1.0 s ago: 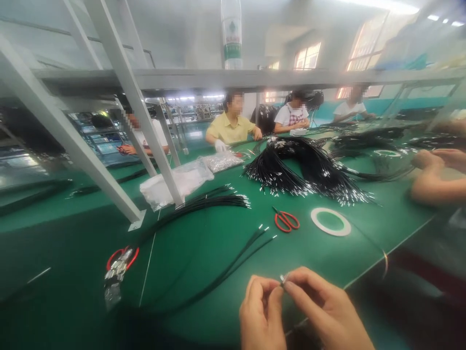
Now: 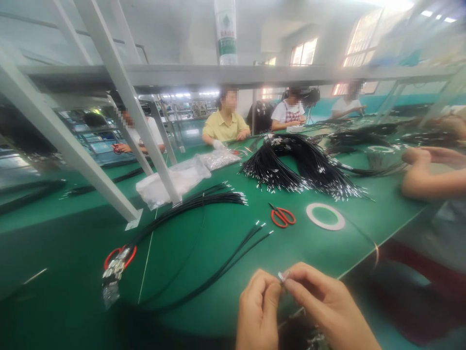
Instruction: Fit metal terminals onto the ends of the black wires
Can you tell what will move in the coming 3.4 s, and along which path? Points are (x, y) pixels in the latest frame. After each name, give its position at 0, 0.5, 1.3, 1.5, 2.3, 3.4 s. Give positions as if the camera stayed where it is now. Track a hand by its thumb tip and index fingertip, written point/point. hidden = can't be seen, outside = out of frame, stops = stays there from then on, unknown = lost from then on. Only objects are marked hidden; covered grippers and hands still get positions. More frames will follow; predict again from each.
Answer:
black wire with silver tip: (281, 284) (279, 295) (281, 303) (278, 298) (251, 334) (248, 336)
thin strip of silver foil tape: (281, 277) (281, 283) (280, 293) (277, 290) (314, 268) (309, 286)
left hand: (276, 279)/(282, 303) (284, 281)/(281, 313) (291, 303)/(280, 325) (289, 300)/(277, 325) (324, 335)/(323, 332) (299, 280)/(314, 288)
right hand: (283, 279)/(282, 289) (280, 285)/(286, 298) (282, 293)/(285, 302) (277, 289)/(282, 300) (313, 271)/(309, 272) (312, 287)/(314, 309)

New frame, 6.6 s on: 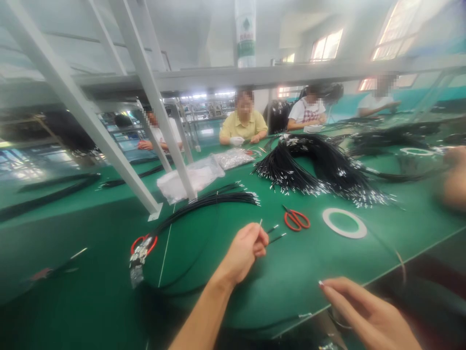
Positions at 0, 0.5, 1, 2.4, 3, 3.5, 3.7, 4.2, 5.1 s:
black wire with silver tip: (208, 285) (209, 284) (198, 294) (283, 287) (286, 287) (284, 285) (284, 282) (288, 278) (282, 269)
thin strip of silver foil tape: (321, 283) (321, 284) (321, 286) (288, 277) (290, 276) (287, 276) (287, 273) (289, 269) (284, 263)
left hand: (263, 222)/(264, 239) (267, 229)/(266, 245) (263, 237)/(262, 253) (292, 275)/(285, 280) (290, 278)/(289, 285) (284, 270)/(284, 283) (283, 273)/(283, 279) (279, 278)/(289, 274) (281, 267)/(283, 267)
right hand: (323, 292)/(315, 290) (323, 294)/(316, 291) (323, 295)/(316, 292) (291, 282)/(285, 284) (290, 280)/(286, 287) (286, 282)/(281, 288) (286, 277)/(281, 285) (288, 274)/(281, 281) (284, 265)/(280, 275)

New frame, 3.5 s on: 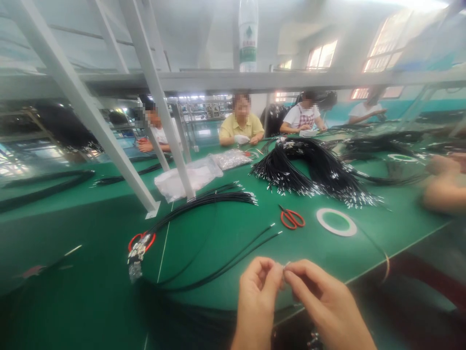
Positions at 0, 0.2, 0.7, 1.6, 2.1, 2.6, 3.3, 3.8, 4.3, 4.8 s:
black wire with silver tip: (282, 272) (282, 271) (284, 267) (279, 262) (278, 263) (279, 266) (273, 274) (277, 265) (276, 266) (275, 269)
thin strip of silver foil tape: (285, 267) (284, 265) (286, 262) (281, 257) (281, 258) (282, 260) (281, 258) (279, 259) (277, 261) (276, 262)
left hand: (282, 262)/(281, 275) (281, 265)/(280, 271) (277, 270)/(286, 266) (279, 260)/(281, 261) (278, 262)/(280, 264) (281, 264)/(282, 266) (275, 266)/(274, 261) (275, 265)/(278, 271) (272, 264)/(277, 282) (272, 262)/(277, 286)
right hand: (284, 273)/(279, 278) (284, 269)/(279, 276) (286, 266)/(279, 273) (282, 258)/(278, 269) (280, 260)/(277, 273) (280, 261)/(276, 270) (283, 261)/(278, 269) (281, 262)/(277, 270) (280, 262)/(275, 271) (277, 264)/(275, 274)

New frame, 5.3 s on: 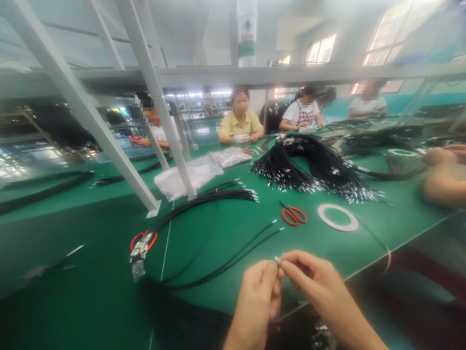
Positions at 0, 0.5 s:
black wire with silver tip: (278, 268) (276, 279)
left hand: (281, 255)/(282, 281) (285, 271)/(279, 290)

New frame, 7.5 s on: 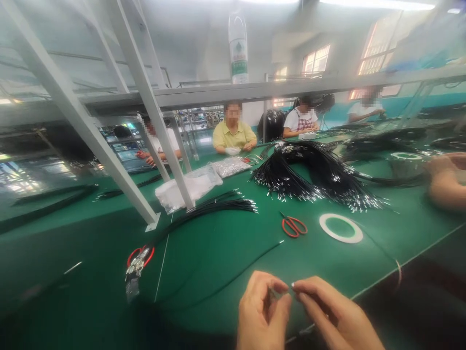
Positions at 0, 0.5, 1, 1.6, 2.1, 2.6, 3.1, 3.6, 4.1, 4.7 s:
black wire with silver tip: (273, 295) (279, 305) (273, 295) (278, 291) (278, 290) (282, 291) (286, 279) (282, 281) (283, 281) (277, 284)
thin strip of silver foil tape: (293, 286) (295, 287) (296, 289) (280, 286) (280, 285) (285, 288) (292, 305) (291, 305) (291, 305) (284, 278)
left hand: (287, 292)/(288, 295) (286, 294)/(293, 309) (284, 293)/(278, 284) (281, 288)/(279, 290) (282, 288)/(279, 293) (280, 290)/(286, 296) (285, 294)/(286, 281) (272, 286)/(279, 278) (278, 283)/(282, 281) (276, 282)/(274, 278)

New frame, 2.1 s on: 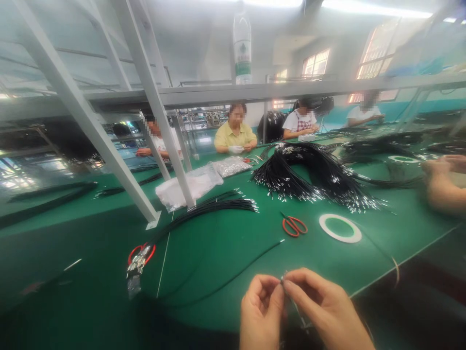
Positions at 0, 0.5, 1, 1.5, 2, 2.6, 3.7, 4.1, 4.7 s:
black wire with silver tip: (281, 286) (285, 287) (288, 276) (284, 278) (285, 278) (279, 281) (278, 277) (280, 279) (281, 301)
thin strip of silver foil tape: (283, 281) (288, 284) (294, 301) (293, 301) (294, 301) (286, 275) (280, 273) (281, 275) (281, 291)
left hand: (285, 284)/(281, 289) (282, 286)/(288, 293) (288, 290)/(289, 278) (274, 283)/(281, 275) (280, 279)/(285, 278) (278, 278)/(276, 275) unknown
right hand: (284, 281)/(282, 289) (287, 281)/(287, 291) (284, 275)/(286, 287) (283, 275)/(281, 286) (286, 278)/(279, 282) (285, 275)/(281, 280) (281, 272)/(279, 283) (282, 276)/(280, 285) (281, 290)/(287, 302)

